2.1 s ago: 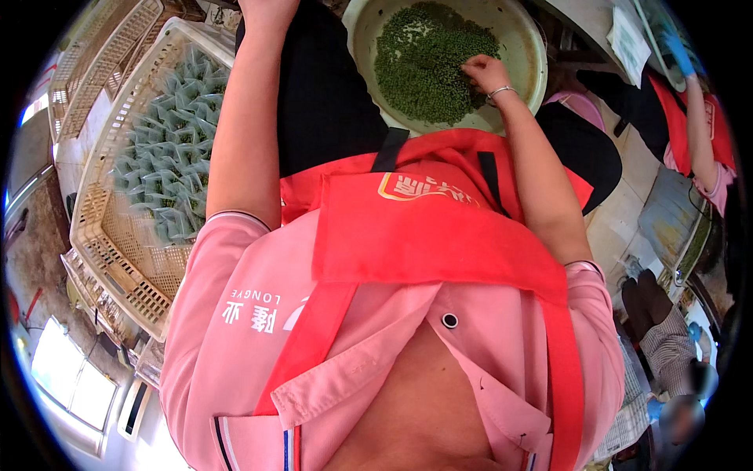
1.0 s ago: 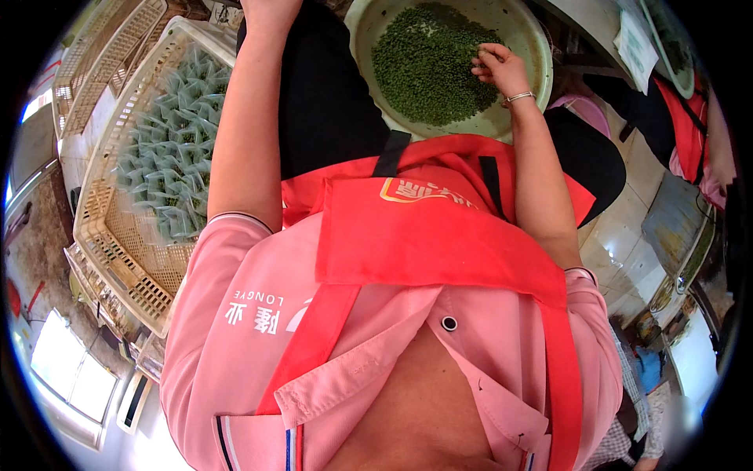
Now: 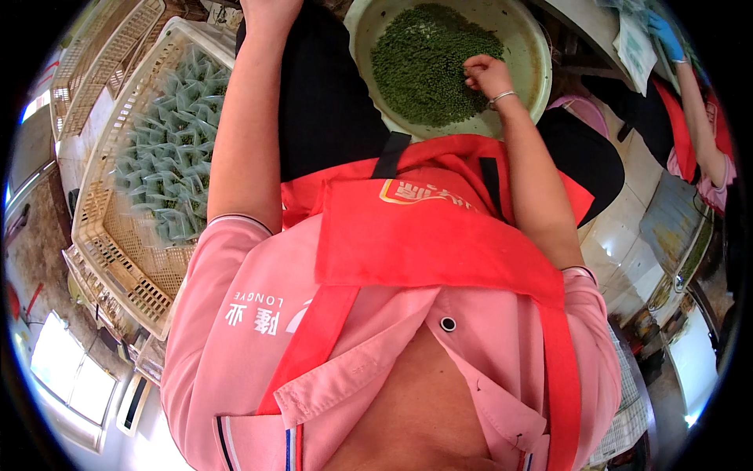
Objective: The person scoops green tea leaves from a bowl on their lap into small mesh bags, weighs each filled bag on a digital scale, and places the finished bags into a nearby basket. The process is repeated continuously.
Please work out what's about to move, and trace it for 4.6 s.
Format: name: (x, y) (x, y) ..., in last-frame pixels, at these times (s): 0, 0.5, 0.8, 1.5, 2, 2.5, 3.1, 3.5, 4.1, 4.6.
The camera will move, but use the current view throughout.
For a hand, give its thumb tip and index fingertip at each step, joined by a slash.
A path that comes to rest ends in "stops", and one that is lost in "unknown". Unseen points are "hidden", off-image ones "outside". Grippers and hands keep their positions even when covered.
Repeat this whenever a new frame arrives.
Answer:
right hand: (465, 68)/(461, 64) (448, 74)/(446, 70) (457, 77)/(453, 75) (464, 57)/(466, 61) (434, 64)/(431, 58) (458, 50)/(458, 46) (638, 151)/(649, 152) unknown

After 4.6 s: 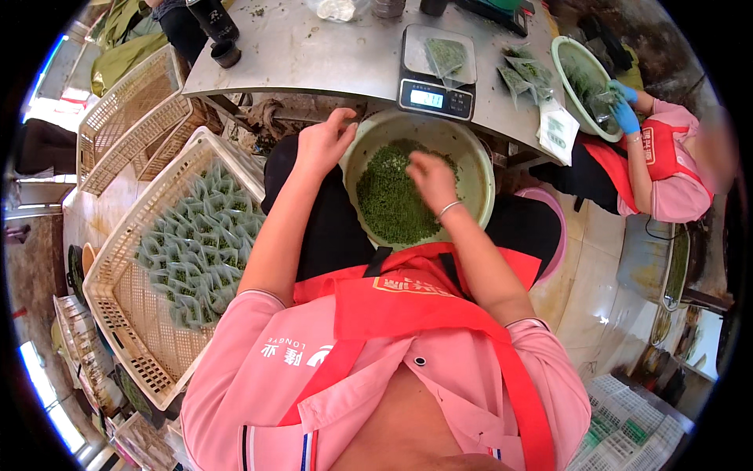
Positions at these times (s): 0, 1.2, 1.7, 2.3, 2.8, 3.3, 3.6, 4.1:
small clear bag of green leaves: (445, 58) (447, 52) (446, 58) (446, 58) (446, 58) (445, 55) (374, 76) (380, 89)
left hand: (356, 127)/(351, 114) (404, 187)/(398, 178) (408, 167)/(407, 146) (402, 175)/(396, 171) (405, 170)/(402, 160) (362, 97)/(361, 95) (370, 98)/(357, 76) (374, 113)/(365, 86)
right hand: (414, 170)/(417, 157) (449, 90)/(446, 65) (427, 151)/(429, 146) (423, 169)/(426, 167) (444, 117)/(443, 108) (445, 81)/(446, 74) (394, 89)/(397, 91) (380, 118)/(376, 116)

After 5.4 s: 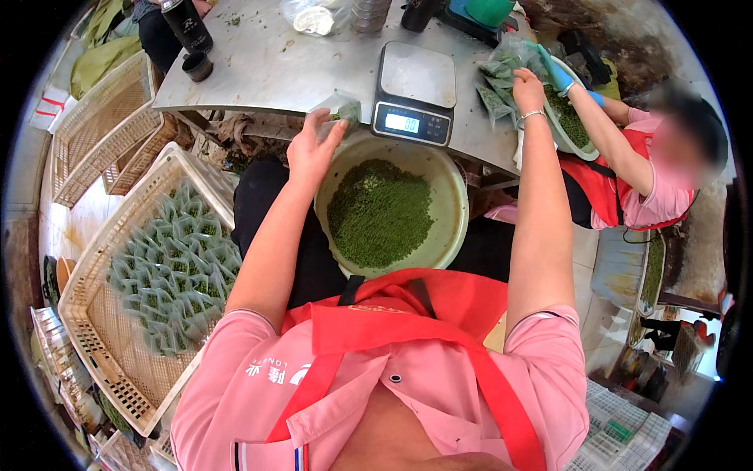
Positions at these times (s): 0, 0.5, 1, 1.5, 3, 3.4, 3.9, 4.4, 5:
small clear bag of green leaves: (342, 112) (341, 111) (203, 166) (104, 338) hidden hidden hidden hidden hidden
small clear bag of green leaves: (513, 59) (483, 58) (416, 82) stops
left hand: (342, 126)/(324, 114) (344, 123)/(322, 113) (190, 178)/(193, 165) (103, 335)/(105, 339) (366, 190)/(365, 172) (375, 197)/(373, 188) (373, 199)/(371, 192) (369, 194)/(366, 192) (380, 209)/(378, 198)
right hand: (517, 75)/(514, 71) (498, 68)/(498, 53) (378, 204)/(380, 188) (374, 229)/(379, 220) (408, 151)/(411, 150) (393, 190)/(393, 186) (400, 190)/(398, 188) (437, 151)/(436, 148) (406, 141)/(416, 132)

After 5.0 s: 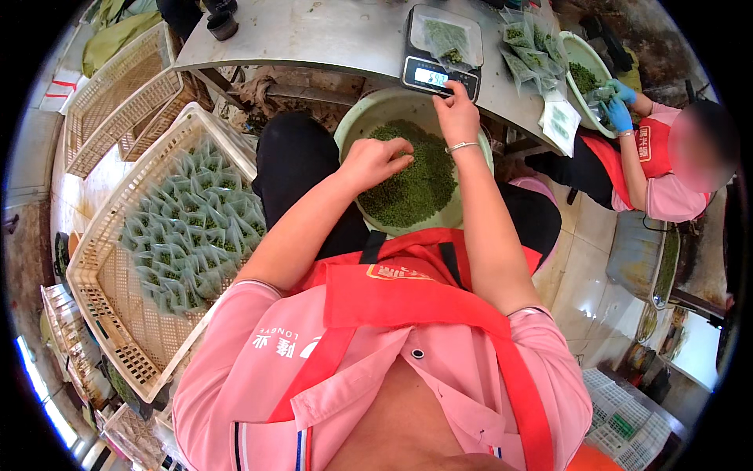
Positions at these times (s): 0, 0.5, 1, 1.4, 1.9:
left hand: (409, 160)/(406, 150) (409, 156)/(401, 150) (402, 145)/(395, 136) (361, 74)/(357, 67) (385, 87)/(379, 80)
right hand: (435, 98)/(444, 91) (427, 136)/(429, 128) (440, 109)/(439, 110) (446, 91)/(448, 80) (444, 61)/(446, 50)

